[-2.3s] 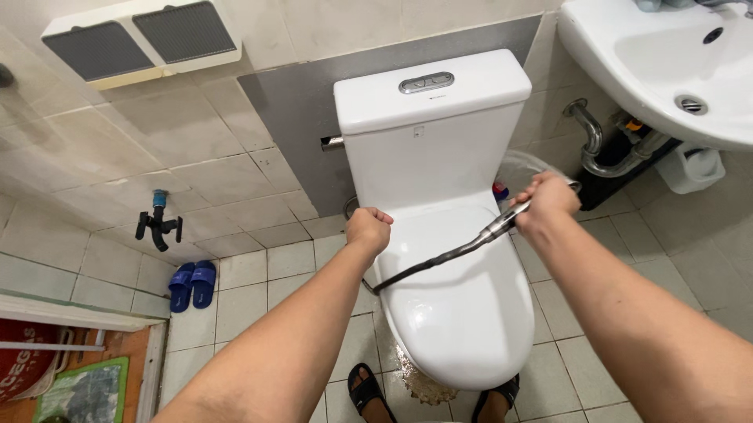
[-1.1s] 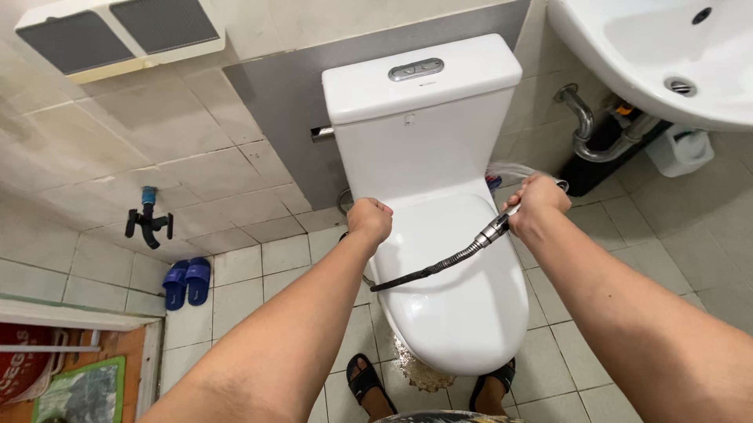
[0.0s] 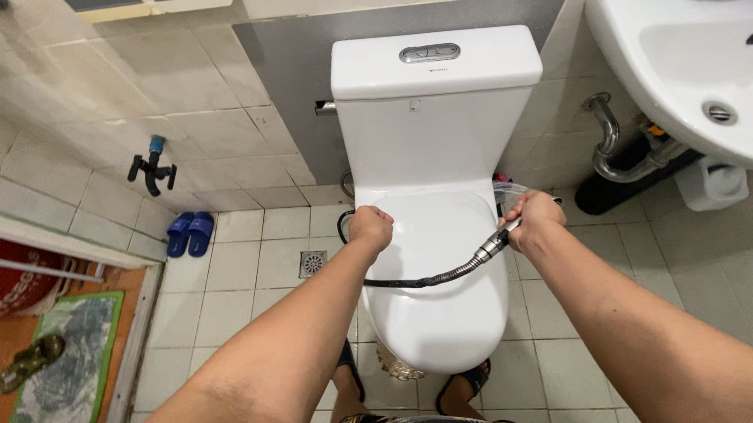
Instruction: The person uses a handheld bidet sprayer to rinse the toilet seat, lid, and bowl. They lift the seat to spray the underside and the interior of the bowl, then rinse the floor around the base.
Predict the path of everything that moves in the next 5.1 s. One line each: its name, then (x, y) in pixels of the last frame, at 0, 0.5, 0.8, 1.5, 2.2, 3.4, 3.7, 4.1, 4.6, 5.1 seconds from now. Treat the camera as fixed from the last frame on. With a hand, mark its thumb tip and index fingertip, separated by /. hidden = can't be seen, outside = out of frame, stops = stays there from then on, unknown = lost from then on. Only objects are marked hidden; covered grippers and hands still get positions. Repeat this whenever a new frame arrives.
chrome handheld bidet sprayer with hose: (509, 229) (484, 222) (470, 217) (422, 188) (454, 200) (433, 212) (482, 212) (490, 203) (392, 186) (429, 207)
left hand: (381, 227)/(389, 228) (388, 237)/(397, 235) (379, 228)/(388, 226) (354, 224)/(363, 221) (361, 229)/(371, 227) (364, 230)/(374, 229) (366, 228)/(377, 225) (376, 221)/(381, 219) (367, 154)/(366, 162) (380, 172)/(376, 181)
right hand: (522, 201)/(526, 204) (488, 188)/(490, 190) (476, 187)/(478, 188) (419, 156)/(424, 161) (457, 166)/(458, 169) (437, 180)/(440, 181) (506, 180)/(500, 176) (510, 169)/(513, 172) (395, 142)/(397, 155) (446, 170)/(447, 181)

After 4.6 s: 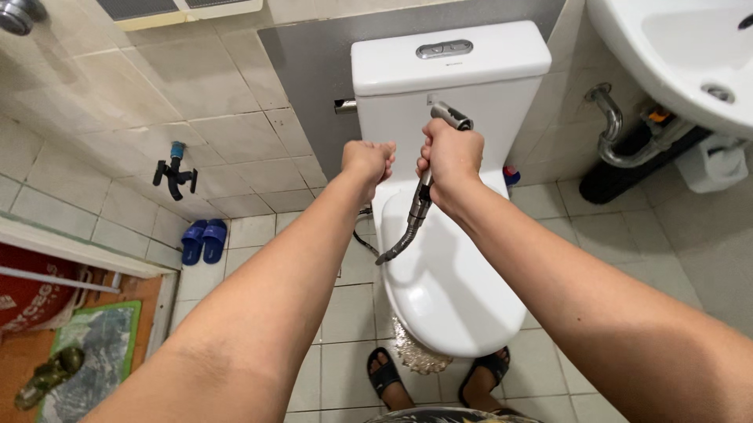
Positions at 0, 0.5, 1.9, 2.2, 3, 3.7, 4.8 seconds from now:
chrome handheld bidet sprayer with hose: (429, 170) (460, 191) (418, 217) (407, 216) (327, 218) (320, 206) (322, 199)
left hand: (394, 146)/(393, 154) (406, 163)/(403, 172) (341, 188)/(337, 191) (342, 182)/(337, 188) (314, 177)/(308, 181) (307, 190)/(300, 192) (311, 180)/(305, 182)
right hand: (430, 129)/(434, 140) (474, 155)/(477, 165) (425, 189)/(423, 192) (413, 187)/(413, 191) (334, 196)/(342, 209) (327, 184)/(337, 197) (336, 178)/(332, 191)

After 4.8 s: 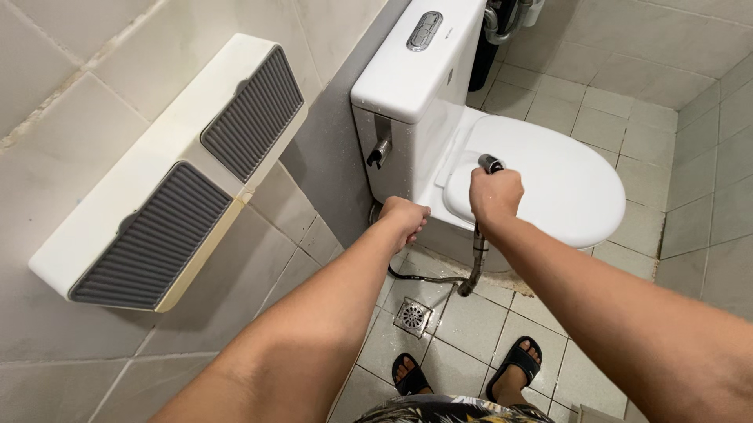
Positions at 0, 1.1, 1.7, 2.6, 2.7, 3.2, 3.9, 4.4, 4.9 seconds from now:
chrome handheld bidet sprayer with hose: (484, 200) (502, 176) (509, 170) (497, 231) (500, 224) (497, 211) (549, 242) (519, 231) (580, 240)
left hand: (428, 212)/(425, 219) (431, 211)/(427, 218) (429, 215)/(426, 222) (430, 207)/(436, 210) (437, 201)/(439, 203) (465, 165)/(465, 162) (427, 96)/(428, 122) (418, 166)/(421, 165) (395, 170)/(397, 167)
right hand: (481, 170)/(482, 186) (499, 144)/(496, 160) (506, 138)/(504, 153) (482, 208)/(484, 218) (484, 206)/(487, 219) (483, 199)/(482, 208) (536, 224)/(537, 237) (510, 214)/(508, 225) (571, 217)/(566, 226)

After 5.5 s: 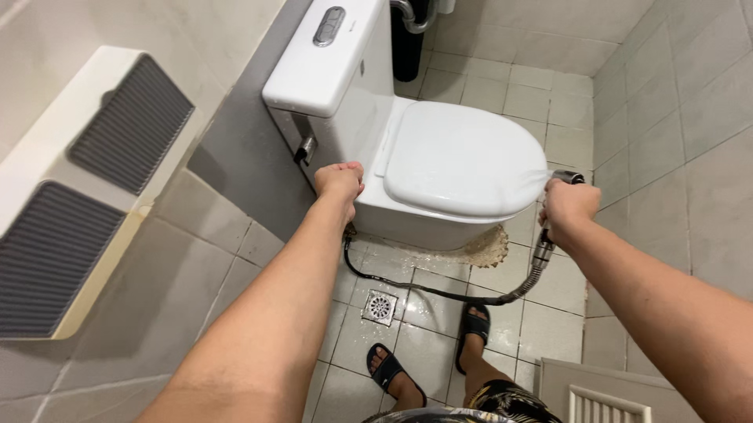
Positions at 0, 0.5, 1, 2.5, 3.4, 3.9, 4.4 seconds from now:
chrome handheld bidet sprayer with hose: (553, 214) (480, 190) (574, 190) (504, 126) (517, 104) (536, 87) (542, 82)
left hand: (360, 170)/(360, 168) (393, 164)/(392, 161) (399, 161)/(400, 157) (389, 157)/(388, 154) (396, 132)/(399, 129) (448, 142)/(449, 138) (455, 176)/(454, 174)
right hand: (543, 184)/(540, 193) (466, 172)/(467, 182) (564, 166)/(562, 173) (491, 99)/(494, 108) (504, 82)/(509, 87) (517, 73)/(525, 74) (523, 69)/(529, 72)

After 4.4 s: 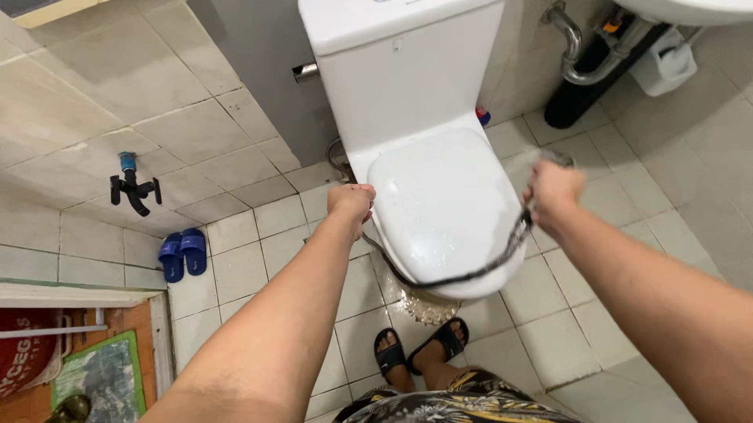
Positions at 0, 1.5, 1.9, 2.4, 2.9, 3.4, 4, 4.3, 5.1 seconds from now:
chrome handheld bidet sprayer with hose: (537, 194) (545, 301) (541, 279) (541, 298) (533, 266) (513, 254) (542, 232) (542, 262) (573, 238)
left hand: (372, 193)/(372, 190) (406, 208)/(406, 205) (408, 207)/(409, 204) (416, 206)/(414, 202) (418, 204)/(418, 201) (422, 202)/(421, 198) (424, 204)/(424, 200) (436, 199)/(437, 195) (446, 191)/(448, 188)
right hand: (532, 166)/(531, 172) (546, 272)/(544, 274) (546, 251)/(543, 254) (546, 270)/(544, 273) (526, 246)/(523, 248) (502, 240)/(502, 245) (533, 208)/(534, 211) (527, 238)/(529, 245) (559, 212)/(561, 220)

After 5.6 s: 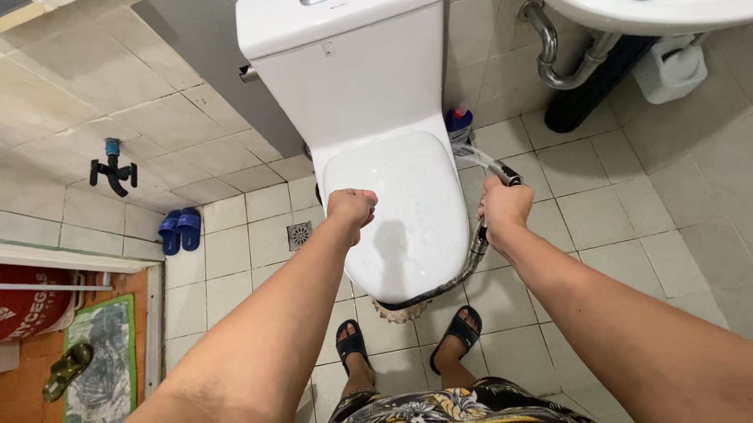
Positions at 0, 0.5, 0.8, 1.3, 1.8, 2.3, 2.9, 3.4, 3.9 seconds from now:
chrome handheld bidet sprayer with hose: (491, 208) (499, 248) (490, 299) (418, 333) (394, 263) (428, 246) (391, 242) (447, 224) (434, 211)
left hand: (373, 202)/(373, 199) (372, 213)/(373, 209) (364, 223)/(364, 220) (328, 231)/(326, 229) (328, 231)/(326, 229) (346, 225)/(346, 223) (387, 193)/(391, 189) (365, 165)/(360, 188) (348, 168)/(361, 182)
right hand: (487, 182)/(485, 190) (498, 222)/(496, 229) (493, 271)/(491, 277) (426, 301)/(420, 305) (392, 239)/(391, 248) (424, 217)/(422, 226) (376, 233)/(379, 247) (441, 199)/(438, 208) (426, 187)/(424, 198)

